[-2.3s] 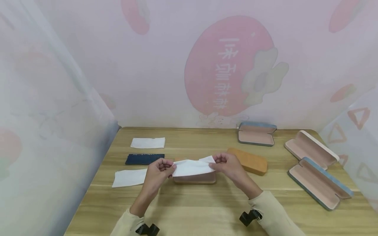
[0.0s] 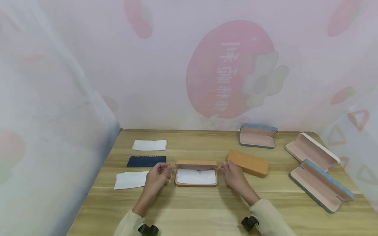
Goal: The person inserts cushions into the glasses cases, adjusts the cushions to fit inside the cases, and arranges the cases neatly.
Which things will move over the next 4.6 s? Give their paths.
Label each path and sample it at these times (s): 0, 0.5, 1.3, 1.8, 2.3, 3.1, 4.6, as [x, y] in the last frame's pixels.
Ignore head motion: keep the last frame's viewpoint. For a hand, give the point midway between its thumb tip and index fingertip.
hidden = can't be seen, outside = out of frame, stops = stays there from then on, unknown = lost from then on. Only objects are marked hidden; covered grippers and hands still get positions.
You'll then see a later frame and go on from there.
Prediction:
left hand: [164, 165] [168, 162] [171, 162] [171, 165] [172, 165] [171, 171] [168, 168]
right hand: [214, 165] [210, 159] [206, 164] [206, 167] [205, 168] [207, 170] [203, 168]

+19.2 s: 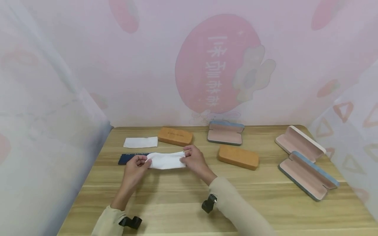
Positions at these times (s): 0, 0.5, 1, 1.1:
long white folded cloth: [167, 161] [181, 156] [195, 152] hidden
left hand: [144, 158] [158, 154] [172, 150] unknown
right hand: [175, 154] [190, 151] [203, 146] unknown

